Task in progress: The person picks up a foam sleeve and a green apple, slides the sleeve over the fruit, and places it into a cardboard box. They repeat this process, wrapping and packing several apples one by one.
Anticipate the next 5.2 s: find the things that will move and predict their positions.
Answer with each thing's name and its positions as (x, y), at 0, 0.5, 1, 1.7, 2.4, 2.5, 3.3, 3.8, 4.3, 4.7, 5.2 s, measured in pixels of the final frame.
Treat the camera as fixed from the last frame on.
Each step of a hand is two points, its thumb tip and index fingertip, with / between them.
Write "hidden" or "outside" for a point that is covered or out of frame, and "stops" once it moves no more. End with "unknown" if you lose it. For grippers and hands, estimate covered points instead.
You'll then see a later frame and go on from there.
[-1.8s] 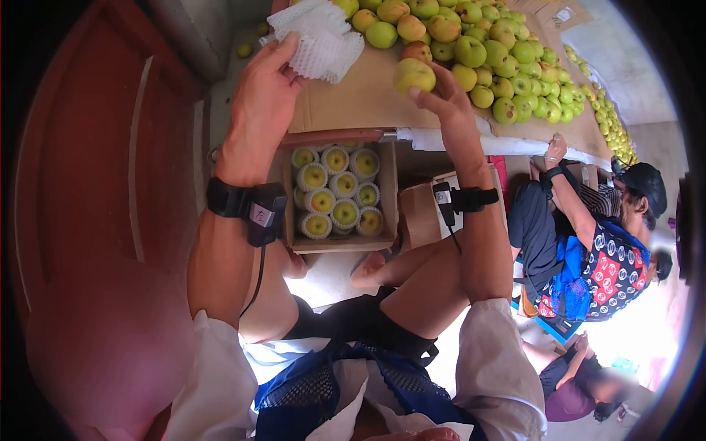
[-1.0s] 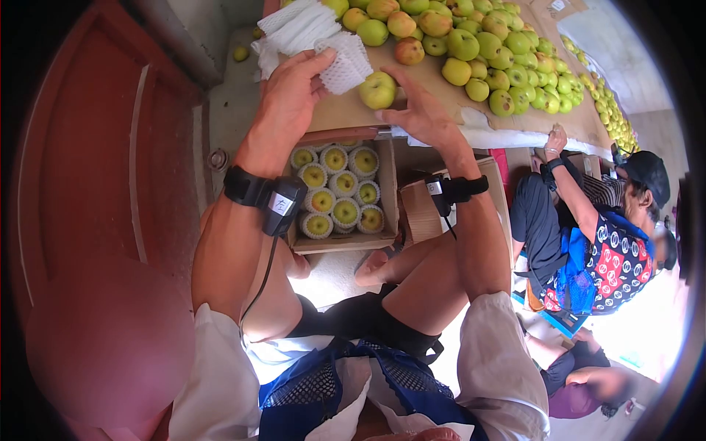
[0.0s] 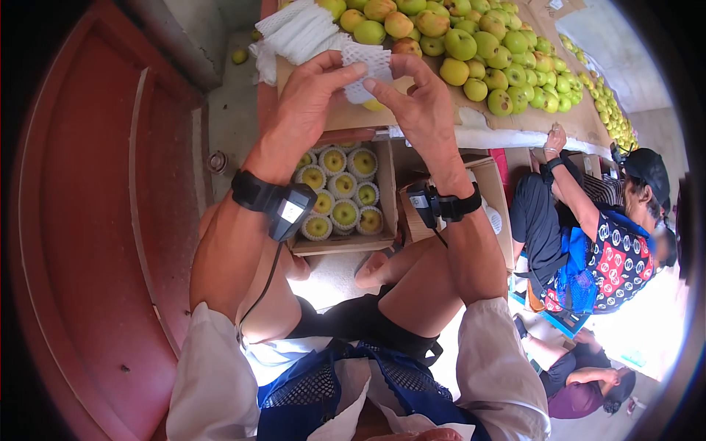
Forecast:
yellow-green apple: (375, 100) (375, 100) (375, 100) (375, 100) (375, 100) (375, 100) (383, 83) (380, 77) (364, 69) (343, 86) (345, 137)
white foam net sleeve: (366, 73) (375, 81) (387, 81) (387, 91) (375, 86) (374, 89) (383, 92) (383, 88) (369, 81) (347, 91) (349, 113)
left hand: (361, 64)/(364, 61) (341, 45)/(355, 44) (358, 59)/(371, 52) (364, 66)/(381, 65) (354, 70)/(356, 78) (356, 70)/(355, 79) (353, 67)/(356, 72) (350, 68)/(359, 73) (326, 50)/(340, 61) (302, 47)/(312, 51) (304, 68)/(322, 79)
right hand: (369, 87)/(382, 69) (412, 76)/(391, 62) (406, 74)/(391, 61) (412, 67)/(389, 64) (396, 67)/(397, 66) (395, 66)/(397, 65) (410, 64)/(401, 69) (411, 59)/(401, 61) (399, 62)/(382, 60) (381, 87)/(369, 75) (388, 107)/(377, 90)

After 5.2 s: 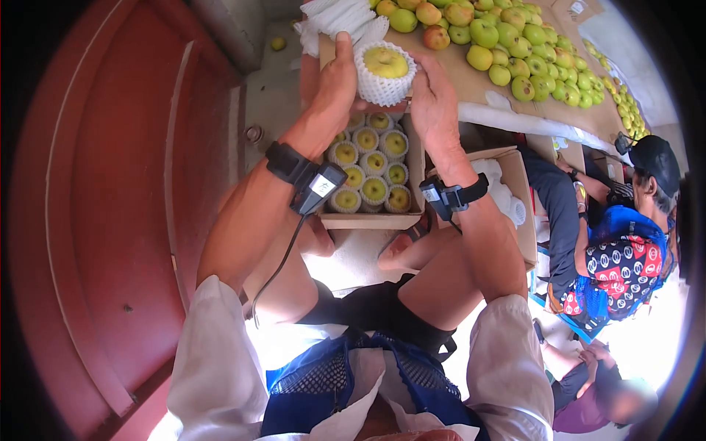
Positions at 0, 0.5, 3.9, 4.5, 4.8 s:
yellow-green apple: (385, 68) (380, 86) hidden hidden hidden
white foam net sleeve: (385, 75) (378, 91) hidden hidden hidden
left hand: (348, 33)/(362, 48) (346, 44)/(347, 48) (237, 45)/(273, 55) (240, 35)/(273, 46) (238, 37)/(273, 48)
right hand: (419, 70)/(409, 57) (413, 74)/(406, 68) (336, 109)/(343, 100) (329, 111)/(336, 98) (326, 109)/(335, 94)

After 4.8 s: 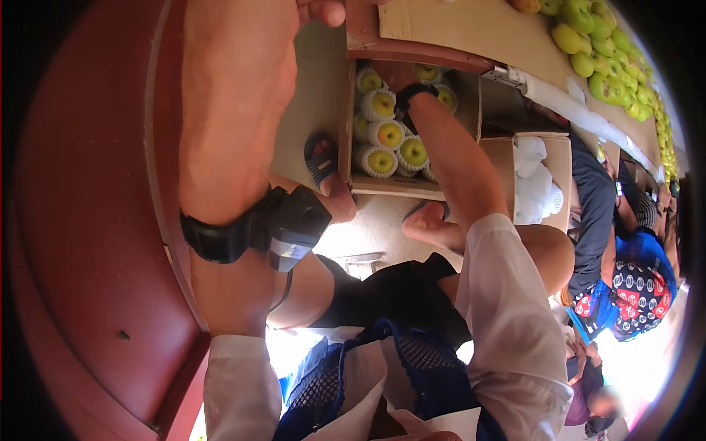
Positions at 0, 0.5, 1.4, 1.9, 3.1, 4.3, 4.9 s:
white foam net sleeve: hidden outside outside outside (607, 42) (609, 45) hidden
right hand: (364, 48)/(377, 30) (387, 62)/(393, 53) outside outside (549, 27)/(532, 19) (557, 31)/(539, 25) (583, 43)/(543, 38)

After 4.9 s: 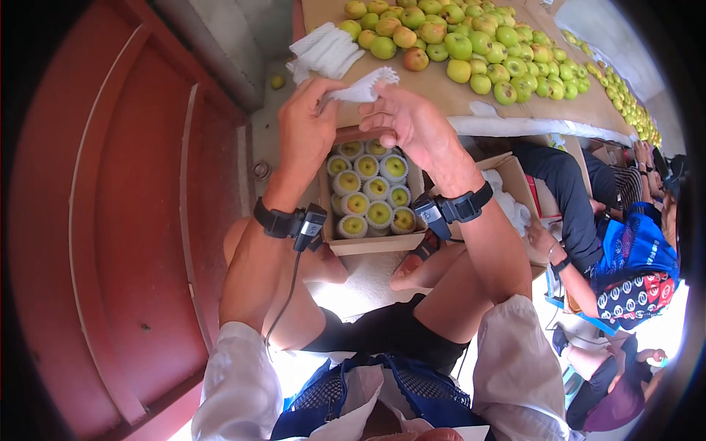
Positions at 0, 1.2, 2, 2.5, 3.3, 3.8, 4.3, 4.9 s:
white foam net sleeve: (362, 87) (363, 89) (362, 95) (370, 98) (371, 103) (372, 105) (373, 99) (344, 101)
left hand: (335, 101)/(339, 86) (352, 102)/(352, 81) (348, 95)/(363, 81) (340, 96)/(349, 90) (344, 95)/(360, 89) (343, 97)/(340, 92) (361, 104)/(359, 98) (337, 101)/(343, 83)
right hand: (384, 84)/(370, 98) (372, 109)/(367, 87) (398, 77)/(381, 82) (408, 75)/(389, 76) (397, 88)/(375, 86) (393, 90)/(382, 97) (387, 89)/(381, 93) (377, 98)/(378, 89)

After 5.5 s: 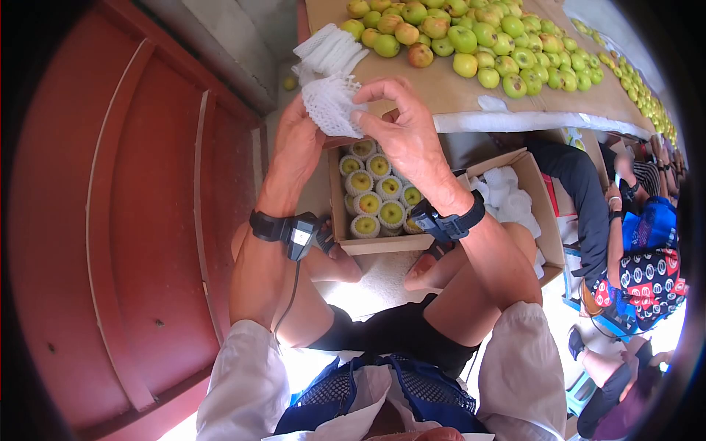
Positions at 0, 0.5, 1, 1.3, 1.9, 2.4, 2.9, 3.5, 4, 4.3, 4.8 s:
white foam net sleeve: (334, 106) (334, 106) (328, 109) (349, 118) (362, 112) (365, 117) (356, 107) (323, 99) (311, 96) stops
left hand: (331, 104)/(338, 80) (333, 103)/(339, 81) (322, 104)/(327, 90) (326, 106)/(327, 95) (312, 88)/(350, 95) (334, 98)/(366, 96) (336, 95)/(358, 82) (302, 86)/(318, 71) (287, 84)/(303, 67) stops
right hand: (360, 118)/(359, 99) (361, 117)/(362, 106) (346, 112)/(345, 110) (362, 106)/(356, 108) (384, 94)/(367, 94) (381, 91)/(371, 90) (375, 93)/(364, 96) (407, 87)/(400, 83) (461, 52)/(481, 26) (451, 49)/(468, 22) (452, 44)/(473, 25)

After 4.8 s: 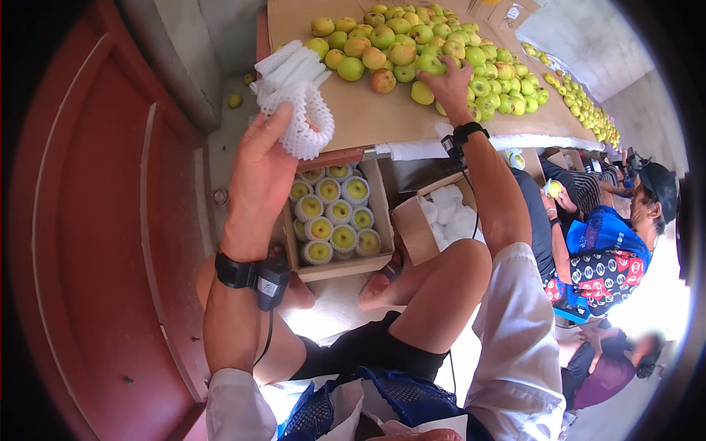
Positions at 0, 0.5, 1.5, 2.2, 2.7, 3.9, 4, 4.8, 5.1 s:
white foam net sleeve: (302, 121) (299, 122) (297, 121) (288, 120) (287, 119) (378, 95) (390, 88) (373, 105) (368, 105)
green apple: (430, 67) (436, 80) (401, 97) (365, 113) stops
left hand: (280, 106)/(294, 92) (278, 108)/(291, 91) (277, 104)/(290, 85) (267, 106)/(283, 86) (263, 106)/(276, 88) (360, 91)/(368, 65) (374, 77)/(384, 60) (358, 90)/(359, 89) (351, 90)/(353, 93)
right hand: (419, 73)/(441, 56) (426, 85)/(448, 72) (396, 113)/(405, 81) (355, 135)/(365, 95) (388, 124)/(391, 89) (409, 77)/(389, 74) (421, 71)/(397, 68) (387, 90)/(382, 93) (382, 91)/(381, 95)

